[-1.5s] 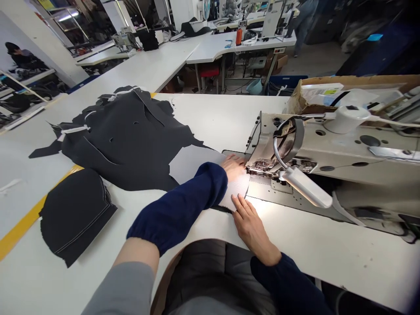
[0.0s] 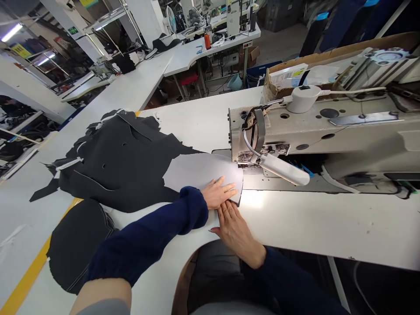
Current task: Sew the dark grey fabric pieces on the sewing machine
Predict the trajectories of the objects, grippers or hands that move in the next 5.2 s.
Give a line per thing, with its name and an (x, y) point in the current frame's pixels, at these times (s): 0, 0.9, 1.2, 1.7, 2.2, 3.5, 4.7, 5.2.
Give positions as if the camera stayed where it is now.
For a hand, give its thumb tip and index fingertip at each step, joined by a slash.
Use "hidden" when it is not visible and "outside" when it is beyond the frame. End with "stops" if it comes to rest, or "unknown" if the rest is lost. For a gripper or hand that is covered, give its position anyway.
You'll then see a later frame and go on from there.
small rounded grey fabric piece: (203, 174) (204, 165) (203, 161) (203, 155) (201, 157) outside hidden hidden
large dark grey fabric panel: (128, 166) (128, 166) (129, 168) (129, 168) (121, 169) (252, 253) hidden hidden
small rounded grey fabric piece: (79, 241) (79, 241) (79, 241) (79, 241) (79, 241) (79, 241) (79, 241) (69, 241)
large dark grey fabric panel: hidden hidden hidden hidden hidden hidden (90, 160) (129, 167)
left hand: (220, 198)/(236, 191) (223, 184)/(236, 181) (225, 178)/(237, 174) (227, 170)/(236, 165) (224, 172)/(233, 164) outside/(301, 311) (143, 181)/(141, 177) (101, 237)/(95, 225)
right hand: (210, 228)/(218, 205) (208, 204)/(212, 193) (213, 197)/(213, 187) (213, 187)/(212, 176) (241, 213)/(239, 203) outside unknown

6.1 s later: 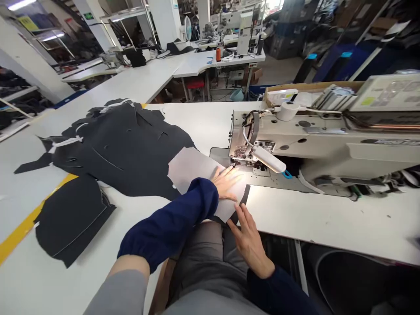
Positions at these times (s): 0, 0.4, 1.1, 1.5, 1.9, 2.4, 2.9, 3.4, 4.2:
small rounded grey fabric piece: (205, 178) (207, 185) (196, 165) (194, 161) (200, 165) (201, 165) (202, 165) (201, 162) (202, 151)
large dark grey fabric panel: (138, 156) (142, 154) (138, 147) (137, 145) (138, 146) (138, 146) (138, 146) (138, 145) (138, 150)
left hand: (237, 199)/(243, 179) (244, 188)/(241, 181) (229, 164)/(226, 166) (227, 160)/(227, 163) (223, 184)/(227, 174) (212, 194)/(224, 185) (212, 191)/(226, 186) (220, 182)/(231, 180) (228, 165)/(232, 163)
right hand: (241, 228)/(226, 219) (239, 228)/(230, 224) (225, 198)/(221, 197) (229, 196)/(219, 196) (228, 196)/(221, 196) (212, 208)/(215, 197) (201, 208)/(207, 193) (205, 197)/(210, 187) (217, 178)/(215, 172)

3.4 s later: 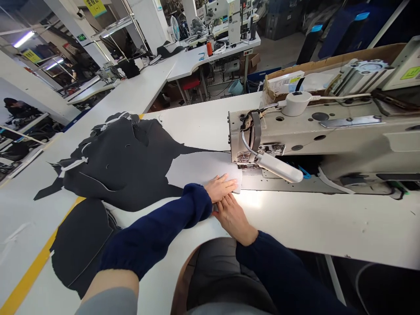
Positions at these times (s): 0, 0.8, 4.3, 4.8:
small rounded grey fabric piece: (202, 171) (202, 159) hidden hidden
small rounded grey fabric piece: (83, 241) (83, 241) (83, 241) (80, 231)
large dark grey fabric panel: hidden hidden (106, 158) (145, 178)
left hand: (226, 191)/(237, 187) (232, 171)/(237, 167) (144, 181)/(149, 178) (124, 229)/(117, 217)
right hand: (211, 211)/(216, 197) (223, 187)/(219, 179) unknown

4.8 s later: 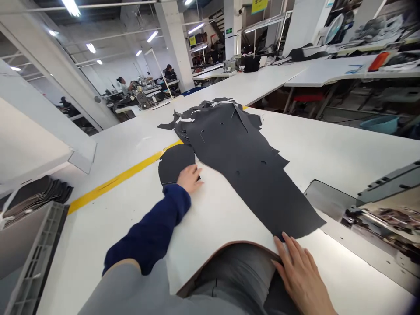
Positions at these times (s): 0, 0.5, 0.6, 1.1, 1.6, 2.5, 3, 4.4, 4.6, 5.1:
small rounded grey fabric piece: (177, 164) (182, 149) (212, 158) (284, 206) (284, 199) (285, 186) (291, 197) (296, 189) (300, 187) (302, 180)
large dark grey fabric panel: (243, 162) (242, 159) (250, 154) (232, 150) (236, 149) (239, 146) (244, 147) (242, 147) (241, 146) (236, 148)
left hand: (204, 184)/(203, 173) (203, 163)/(205, 168) (239, 178)/(239, 184) (314, 246)/(329, 235) (337, 238)/(330, 231) (339, 211)/(334, 214) (302, 241)/(314, 236) (324, 229)/(331, 231) (329, 226)/(336, 227) (338, 219)/(340, 215)
right hand: (279, 261)/(277, 242) (284, 245)/(276, 232) (283, 245)/(276, 233) (313, 289)/(301, 272) (308, 285)/(295, 271) (325, 262)/(308, 250) (305, 258)/(305, 248) (292, 229)/(304, 225) (299, 227)/(307, 222) (312, 226)/(313, 217)

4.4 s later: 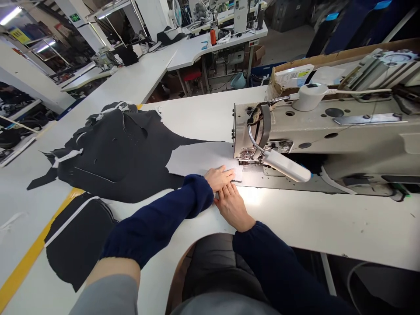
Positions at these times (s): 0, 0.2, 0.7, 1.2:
small rounded grey fabric piece: (202, 161) (203, 158) (202, 152) (201, 152)
left hand: (228, 180)/(234, 176) (230, 175)/(235, 171) (233, 165)/(234, 160) (232, 165)/(235, 159)
right hand: (214, 196)/(220, 185) (217, 190)/(221, 181) (223, 183)/(222, 174) (233, 199)/(231, 189)

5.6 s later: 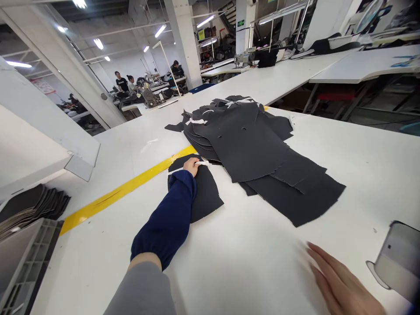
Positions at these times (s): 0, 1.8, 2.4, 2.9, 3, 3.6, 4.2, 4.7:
small rounded grey fabric piece: (200, 189) (200, 189) (194, 192) (192, 189) (193, 192) (196, 201) (364, 289) (364, 285)
large dark grey fabric panel: (246, 143) (246, 143) (245, 141) (253, 150) (254, 160) (275, 189) (262, 171) (263, 170)
white fabric strip: (190, 164) (146, 144) (142, 160) (142, 160) (142, 160) (142, 160) hidden hidden
left hand: (198, 163)/(200, 163) (140, 128)/(143, 129) (180, 201)/(189, 193) (177, 215)/(185, 204) (177, 213)/(184, 206) (187, 191)/(193, 192) outside outside
right hand: (301, 261)/(293, 238) (194, 199)/(193, 189) (246, 182)/(240, 172) (296, 209)/(288, 205) (348, 267)/(330, 250) outside outside outside

